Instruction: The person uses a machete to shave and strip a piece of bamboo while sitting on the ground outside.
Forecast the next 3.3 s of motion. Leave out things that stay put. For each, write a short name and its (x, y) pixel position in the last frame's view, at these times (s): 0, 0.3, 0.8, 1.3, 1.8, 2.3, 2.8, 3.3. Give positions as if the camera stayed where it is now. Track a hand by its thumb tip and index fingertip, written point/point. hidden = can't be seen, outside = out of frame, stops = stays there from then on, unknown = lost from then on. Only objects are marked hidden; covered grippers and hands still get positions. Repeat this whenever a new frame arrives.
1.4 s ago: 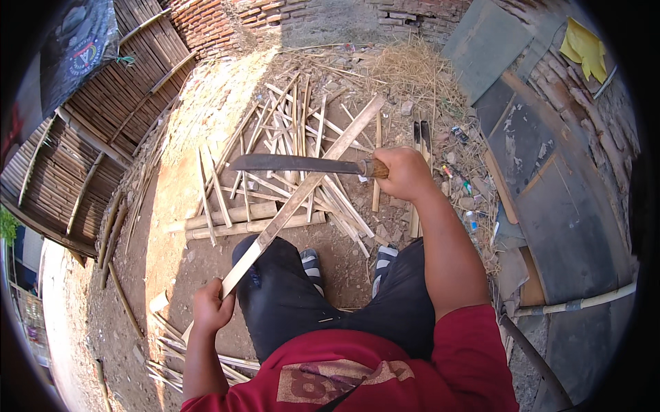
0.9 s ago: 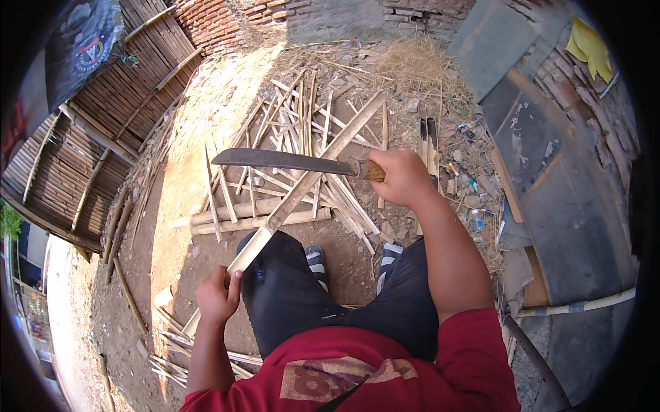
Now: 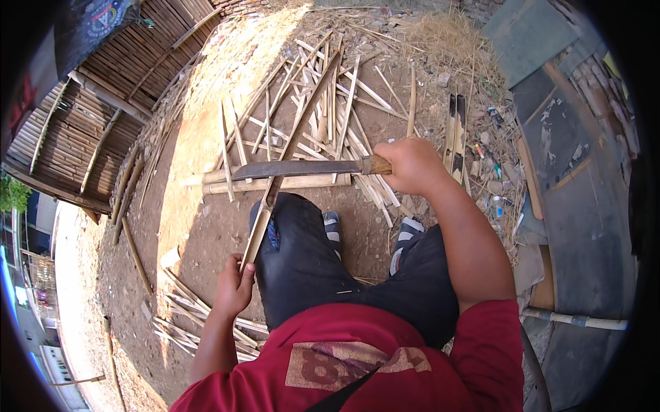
machete with wooden handle: (312, 167) (328, 122) (345, 89) (313, 155) (372, 71) (363, 84) (324, 144) (326, 151)
long split bamboo strip: (284, 162) (296, 127) (346, 132) (350, 130) (345, 139) (348, 150) (332, 154) (332, 158)
left hand: (252, 261)/(247, 262) (262, 237)/(262, 241) (300, 240)/(287, 242) (306, 241)/(293, 239) (301, 247)/(284, 245) (288, 265)/(277, 260) (273, 268)/(261, 265) (271, 271)/(261, 269)
right hand: (386, 171)/(388, 162) (397, 151)/(398, 139) (406, 143)/(409, 133) (391, 155)/(393, 144) (414, 132)/(415, 116) (424, 137)/(423, 122) (408, 145)/(406, 128) (406, 147)/(406, 133)

